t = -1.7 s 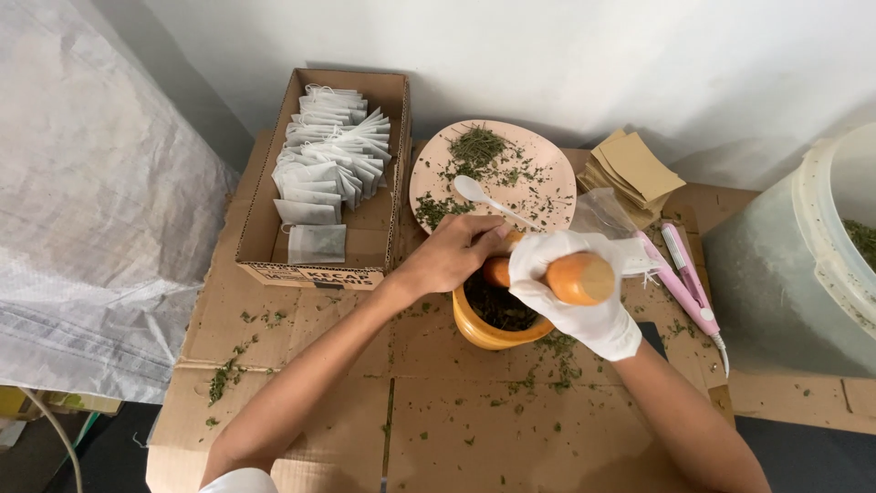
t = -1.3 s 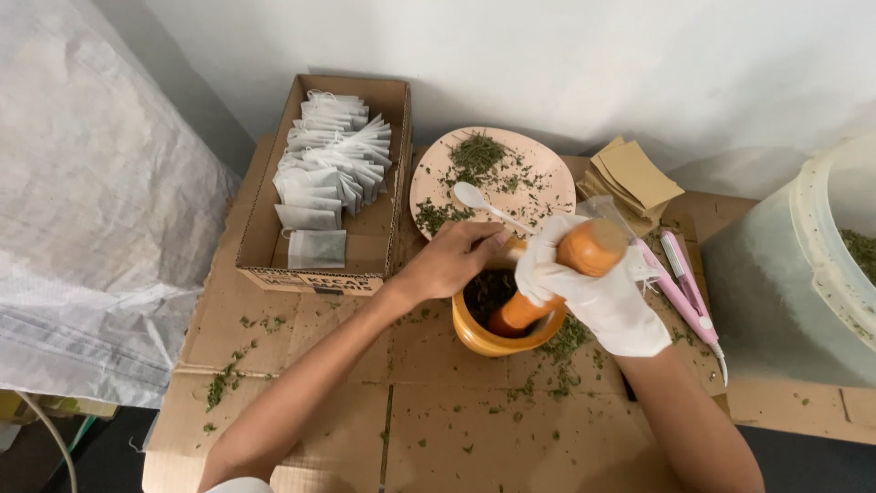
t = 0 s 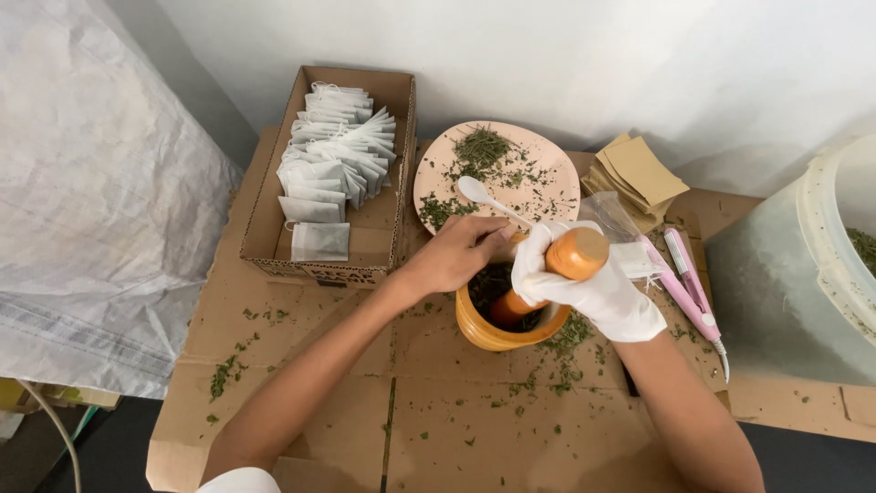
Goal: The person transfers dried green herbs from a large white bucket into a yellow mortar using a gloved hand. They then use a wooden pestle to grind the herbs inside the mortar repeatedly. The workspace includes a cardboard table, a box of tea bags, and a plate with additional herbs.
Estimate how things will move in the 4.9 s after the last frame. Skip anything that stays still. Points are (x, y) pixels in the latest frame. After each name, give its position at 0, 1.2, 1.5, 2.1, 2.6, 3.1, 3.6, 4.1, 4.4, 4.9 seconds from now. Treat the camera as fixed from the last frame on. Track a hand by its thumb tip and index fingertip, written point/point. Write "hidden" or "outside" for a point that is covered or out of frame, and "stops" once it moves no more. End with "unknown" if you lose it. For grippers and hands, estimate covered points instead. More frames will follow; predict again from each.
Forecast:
wooden pestle: (549, 277) (541, 271) (544, 281) (570, 269) (568, 281) (554, 276) (556, 274) (553, 284) (541, 269) (552, 271)
left hand: (506, 228)/(526, 240) (505, 234)/(527, 237) (510, 230)/(523, 252) (507, 231)/(527, 233) (508, 227)/(519, 245) (508, 234)/(528, 239) (514, 232)/(527, 251) (506, 231)/(525, 237) (510, 232)/(525, 254) (514, 232)/(515, 264)
right hand: (499, 281)/(516, 272) (505, 277)/(523, 272) (490, 285)/(506, 274) (548, 261)/(556, 265) (510, 269)/(523, 267) (538, 276)/(548, 274) (515, 294)/(531, 274) (527, 295)/(538, 284) (503, 284)/(513, 272) (535, 279)/(540, 266)

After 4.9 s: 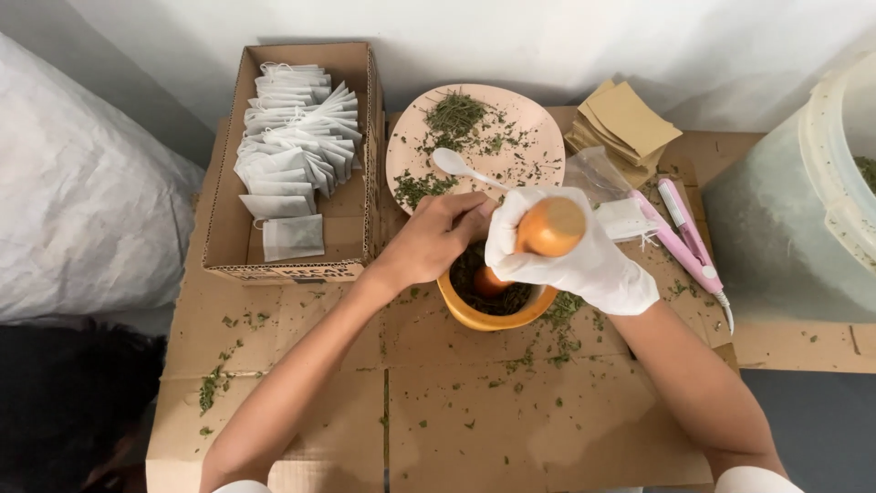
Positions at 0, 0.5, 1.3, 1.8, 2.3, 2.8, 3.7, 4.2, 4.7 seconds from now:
right hand: (510, 258)/(516, 241) (513, 247)/(515, 235) (502, 271)/(506, 254) (506, 270)/(519, 250) (499, 276)/(508, 256) (490, 311)/(500, 278) (483, 273)/(492, 256) (488, 281)/(496, 258) (505, 261)/(505, 245)

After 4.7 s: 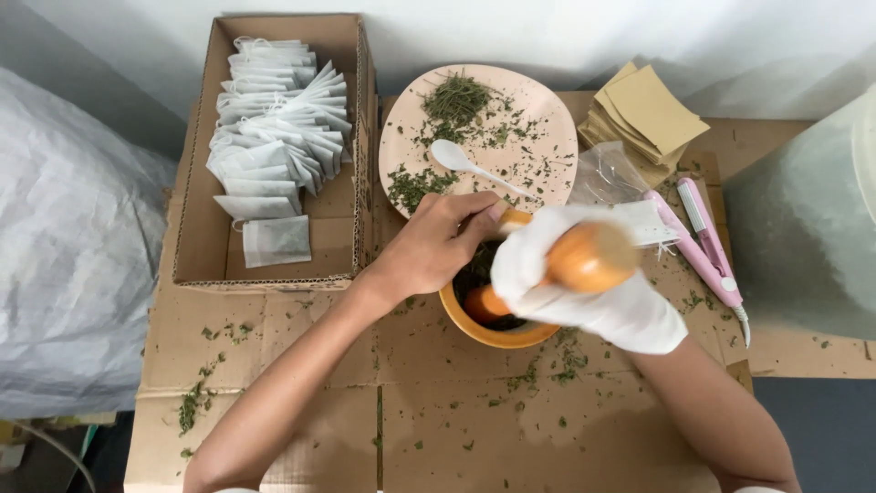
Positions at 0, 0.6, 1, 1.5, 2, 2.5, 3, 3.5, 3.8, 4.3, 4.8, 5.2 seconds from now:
wooden pestle: (546, 275) (539, 282) (537, 274) (537, 266) (547, 251) (559, 272) (540, 276) (536, 273) (552, 272) (546, 267) (552, 258) (522, 352)
right hand: (516, 312)/(516, 287) (493, 321)/(504, 299) (489, 313)/(500, 286) (499, 295)/(506, 272) (530, 264)/(542, 259) (516, 288)/(532, 271) (489, 321)/(503, 298) (479, 309)/(495, 298) (508, 268)/(524, 266) (492, 263)/(511, 258) (502, 258)/(522, 249) (458, 384)/(482, 380)

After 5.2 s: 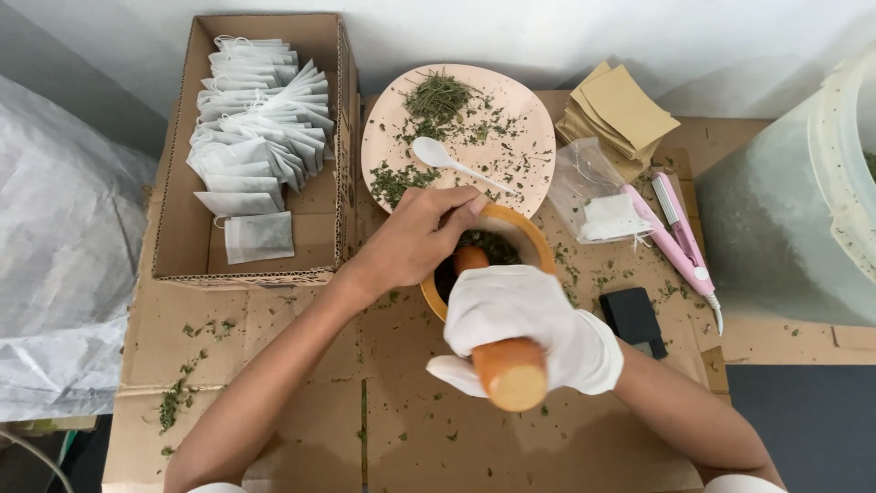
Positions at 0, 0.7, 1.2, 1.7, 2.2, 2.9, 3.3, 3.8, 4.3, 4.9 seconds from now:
wooden pestle: (497, 329) (499, 332) (506, 286) (501, 283) (513, 269) (514, 273) (509, 280) (515, 272) (520, 273) (510, 260)
left hand: (483, 196)/(477, 236) (483, 196)/(484, 236) (485, 202)/(487, 237) (478, 205)/(487, 233) (486, 207)/(497, 237) (484, 205)/(487, 241) (483, 205)/(490, 237) (483, 207)/(487, 243) stops
right hand: (435, 360)/(459, 357) (434, 368)/(464, 359) (457, 315)/(481, 294) (453, 314)/(468, 292) (469, 321)/(476, 291) (462, 311)/(473, 287) (451, 322)/(477, 304) (474, 319)/(476, 295) (484, 304)/(485, 299) (457, 311)/(466, 299)

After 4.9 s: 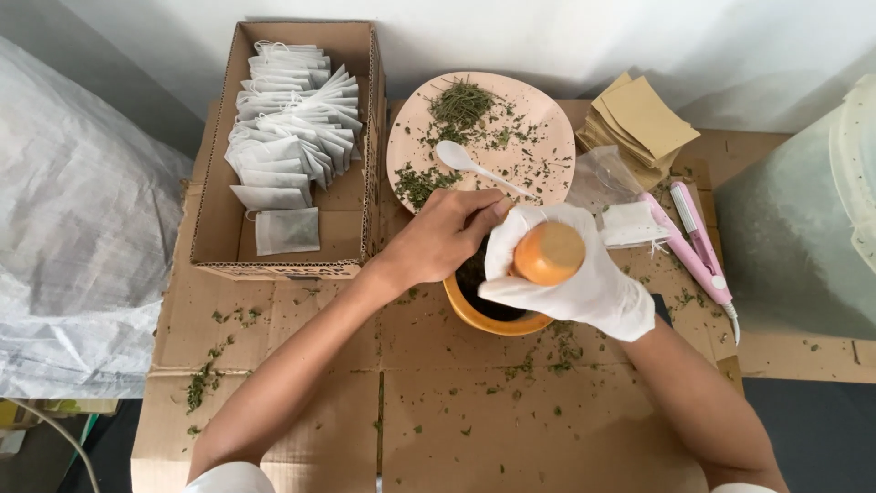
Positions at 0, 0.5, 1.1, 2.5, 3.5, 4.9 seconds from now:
wooden pestle: (534, 257) (534, 270) (526, 271) (530, 282) (520, 294) (527, 279)
right hand: (482, 304)/(491, 293) (483, 314)/(493, 291) (484, 316)/(500, 298) (472, 321)/(490, 302) (465, 328)/(492, 310) (475, 328)/(485, 288)

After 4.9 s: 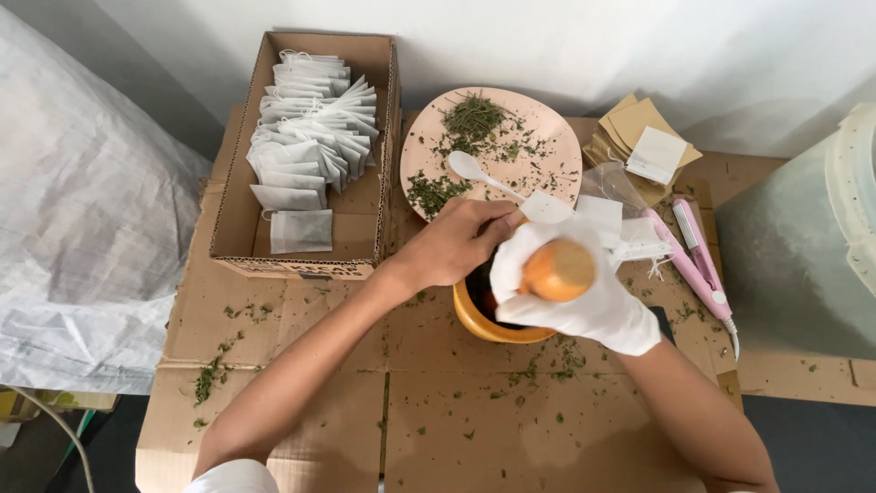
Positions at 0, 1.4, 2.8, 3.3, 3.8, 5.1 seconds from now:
wooden pestle: (537, 281) (531, 278) (529, 279) (536, 263) (534, 261) (543, 261)
left hand: (517, 217)/(516, 255) (520, 217)/(520, 252) (513, 224)/(539, 225) (515, 224)/(541, 229) (514, 222)/(540, 219) (519, 225)/(539, 237)
right hand: (485, 326)/(496, 288) (493, 296)/(507, 262) (560, 222)/(508, 235) (574, 227)/(516, 238) (481, 271)/(503, 260) (588, 224)/(553, 218)

